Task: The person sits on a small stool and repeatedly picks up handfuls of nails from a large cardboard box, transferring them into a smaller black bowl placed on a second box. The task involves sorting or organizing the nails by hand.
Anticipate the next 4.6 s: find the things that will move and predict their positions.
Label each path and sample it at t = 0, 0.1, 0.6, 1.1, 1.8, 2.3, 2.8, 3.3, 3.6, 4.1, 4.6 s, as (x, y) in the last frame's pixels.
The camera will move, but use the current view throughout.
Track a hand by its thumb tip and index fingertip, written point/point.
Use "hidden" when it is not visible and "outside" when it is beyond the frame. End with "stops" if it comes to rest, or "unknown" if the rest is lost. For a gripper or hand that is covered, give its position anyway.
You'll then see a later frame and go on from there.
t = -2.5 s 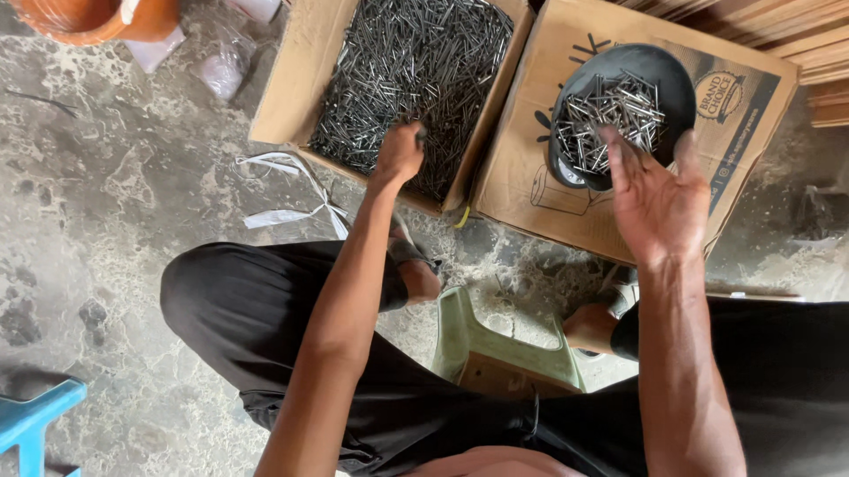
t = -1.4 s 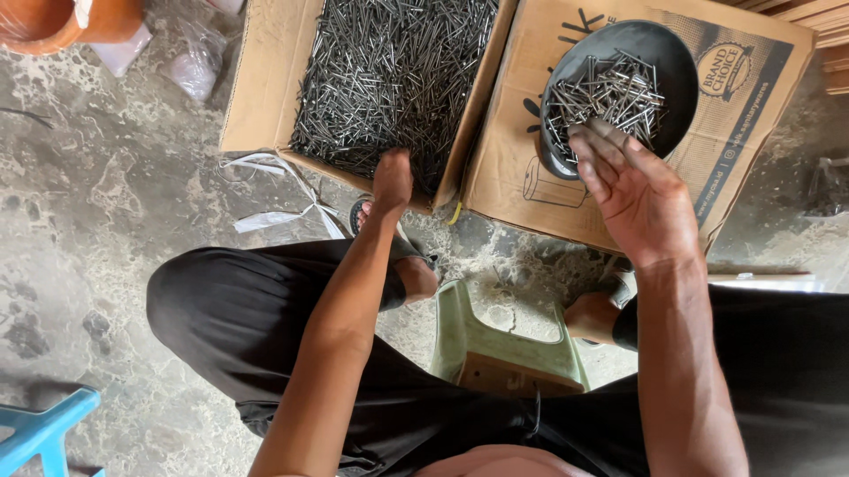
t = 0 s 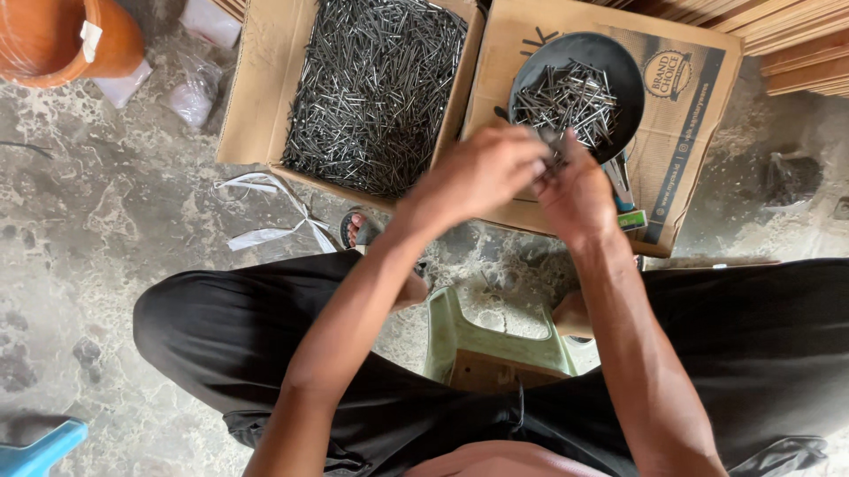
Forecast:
handful of metal nails: (553, 150) (568, 134) hidden hidden hidden hidden hidden hidden hidden hidden hidden
handful of metal nails: hidden hidden hidden hidden (390, 156) (399, 127) (538, 156) (561, 133) hidden hidden hidden
left hand: (525, 171)/(545, 159) (473, 133)/(490, 119) (397, 180)/(398, 173) (403, 193)/(401, 173) (399, 163)/(402, 148) (402, 133)/(404, 120) (521, 182)/(530, 171) (462, 139)/(456, 107) (395, 180)/(392, 150) (405, 186)/(410, 161) (420, 191)/(414, 196)
right hand: (575, 134)/(546, 136) (597, 118)/(560, 120) (568, 129)/(565, 107) (558, 135)/(550, 112) (548, 141)/(539, 118) (512, 164)/(506, 146) (563, 138)/(516, 139) (621, 122)/(552, 116) (592, 117)/(539, 118) (568, 127)/(528, 122) (574, 134)/(536, 127)

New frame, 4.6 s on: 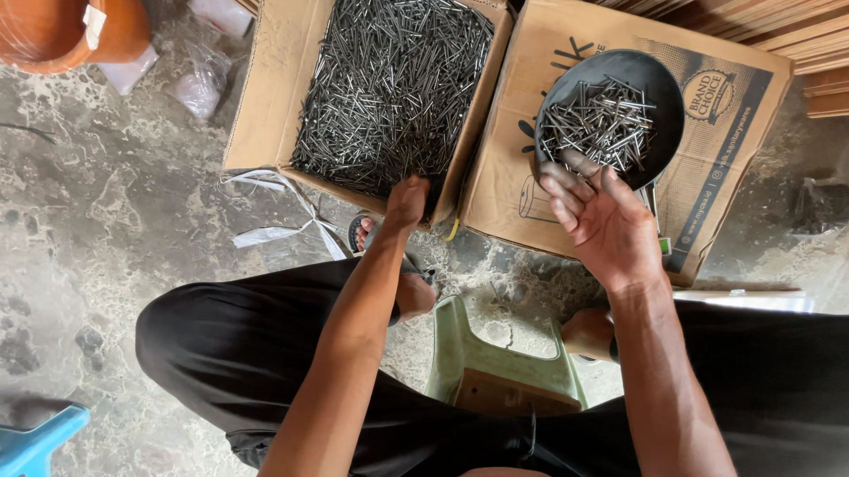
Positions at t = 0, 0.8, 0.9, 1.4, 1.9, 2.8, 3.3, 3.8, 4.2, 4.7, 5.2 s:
handful of metal nails: hidden (533, 176) (543, 178) (562, 192) hidden hidden hidden hidden hidden hidden hidden
handful of metal nails: hidden hidden hidden hidden hidden hidden (410, 168) (537, 174) (588, 170) hidden hidden
left hand: (431, 196)/(425, 200) (518, 188)/(532, 178) (531, 200)/(544, 192) (555, 195)/(551, 184) (396, 190)/(397, 179) (418, 183)/(418, 171) (413, 172)/(416, 161) (529, 182)/(540, 169) (445, 146)/(450, 139) (412, 200)/(419, 186) (413, 199)/(413, 188)
right hand: (609, 169)/(566, 154) (553, 172)/(509, 165) (564, 171)/(519, 163) (583, 169)/(528, 171) (617, 154)/(585, 142) (515, 200)/(506, 189) (503, 209)/(496, 198) (556, 173)/(527, 169) (607, 164)/(580, 150) (598, 164)/(579, 148) (575, 174)/(562, 155)

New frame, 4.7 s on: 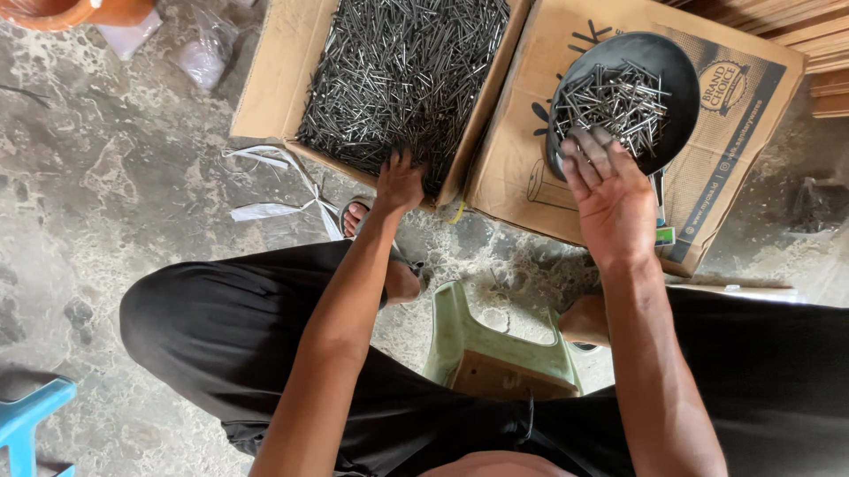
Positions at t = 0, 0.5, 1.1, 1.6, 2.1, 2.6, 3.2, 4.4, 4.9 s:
handful of metal nails: hidden hidden (424, 124) (595, 161) (611, 187) hidden hidden hidden hidden
handful of metal nails: hidden hidden hidden hidden hidden hidden hidden (425, 119) (612, 158)
left hand: (418, 183)/(425, 169) (417, 184)/(417, 172) (434, 131)/(436, 129) (582, 178)/(583, 176) (600, 194)/(612, 180) (418, 174)/(417, 155) (426, 185)/(440, 159) (434, 118)/(434, 113) (607, 211)/(625, 174)
right hand: (615, 146)/(596, 131) (592, 156)/(579, 137) (572, 162)/(563, 148) (600, 155)/(560, 159) (617, 155)/(595, 160) (701, 147)/(606, 130) (618, 148)/(575, 145) (552, 180)/(533, 174) (621, 156)/(579, 157)

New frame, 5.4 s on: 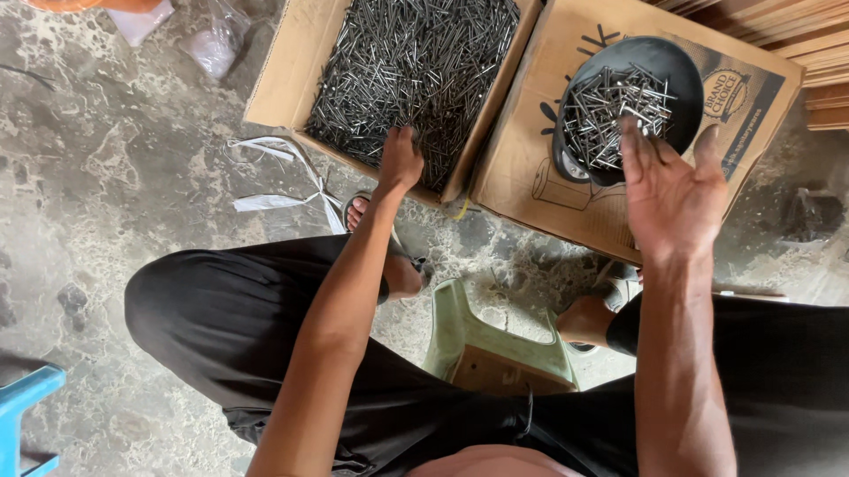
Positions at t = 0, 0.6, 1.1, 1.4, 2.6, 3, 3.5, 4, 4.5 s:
left hand: (412, 152)/(420, 134) (425, 185)/(433, 173) (422, 176)/(432, 176) (431, 185)/(438, 172) (611, 191)/(633, 177) (446, 133)/(441, 137) (400, 154)/(404, 135) (385, 145)/(390, 135) (406, 141)/(404, 126)
right hand: (715, 131)/(642, 122) (669, 132)/(630, 124) (656, 136)/(624, 140) (652, 137)/(619, 139) (627, 154)/(607, 149) (685, 140)/(649, 128) (628, 149)/(611, 125) (517, 187)/(506, 170) (510, 191)/(503, 175)

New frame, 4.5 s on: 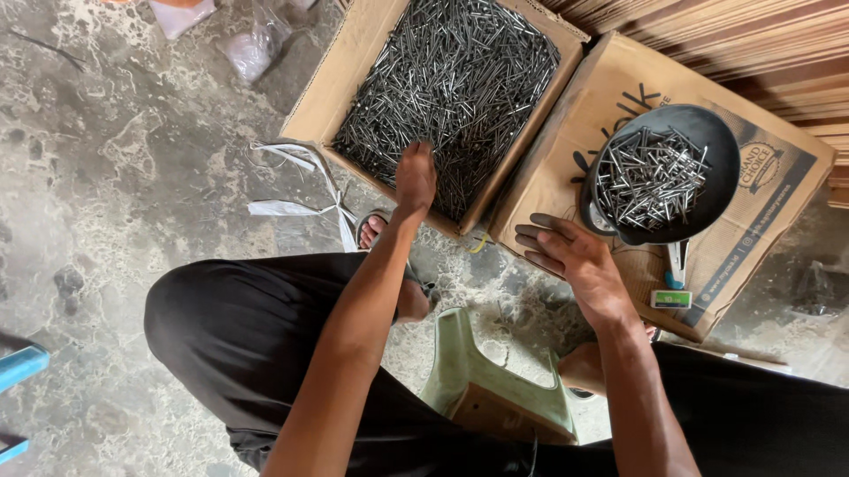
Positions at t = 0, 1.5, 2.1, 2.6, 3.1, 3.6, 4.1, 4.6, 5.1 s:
handful of metal nails: (422, 146) (668, 204) hidden hidden hidden hidden hidden hidden hidden
handful of metal nails: hidden hidden hidden hidden hidden hidden (443, 158) (656, 206) (694, 205)
left hand: (431, 163)/(431, 148) (594, 183)/(618, 168) (447, 201)/(458, 182) (467, 208)/(468, 194) (442, 189)/(445, 174) (449, 209)/(451, 201) (450, 171)/(450, 169) (631, 233)/(664, 227) (533, 149)/(543, 127)
right hand: (541, 235)/(533, 217) (719, 209)/(673, 183) (685, 204)/(655, 181) (656, 211)/(637, 193) (655, 217)/(636, 198) (649, 214)/(632, 197) (642, 215)/(623, 197) (671, 208)/(624, 198) (756, 211)/(696, 190)

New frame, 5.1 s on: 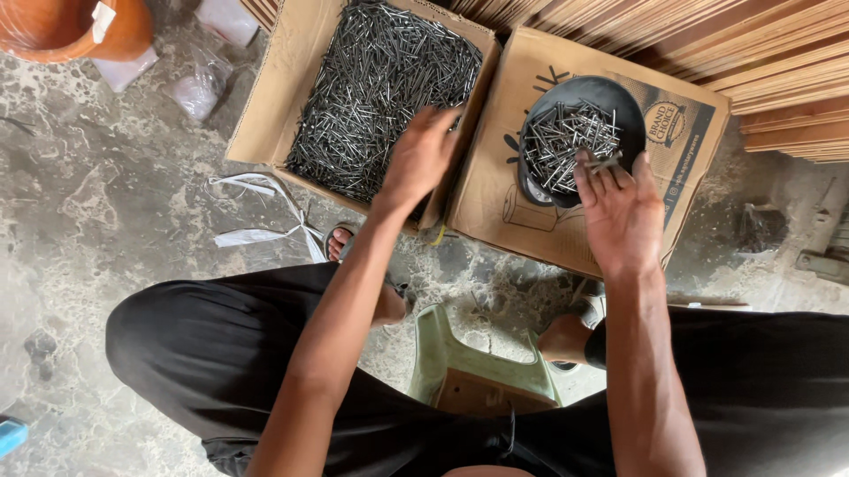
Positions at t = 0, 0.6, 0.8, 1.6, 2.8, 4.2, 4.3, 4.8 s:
handful of metal nails: hidden hidden hidden (395, 144) (441, 139) hidden hidden hidden
left hand: (460, 139)/(465, 118) (409, 167)/(409, 152) (407, 151)/(415, 123) (404, 153)/(405, 147) (440, 145)/(442, 136) (391, 147)/(398, 138) (399, 161)/(405, 154) (401, 160)/(395, 144)
right hand: (647, 157)/(603, 150) (565, 170)/(551, 155) (532, 185)/(521, 170) (528, 186)/(518, 175) (506, 203)/(492, 196) (623, 151)/(606, 143) (611, 152)/(604, 138) (559, 171)/(546, 155)

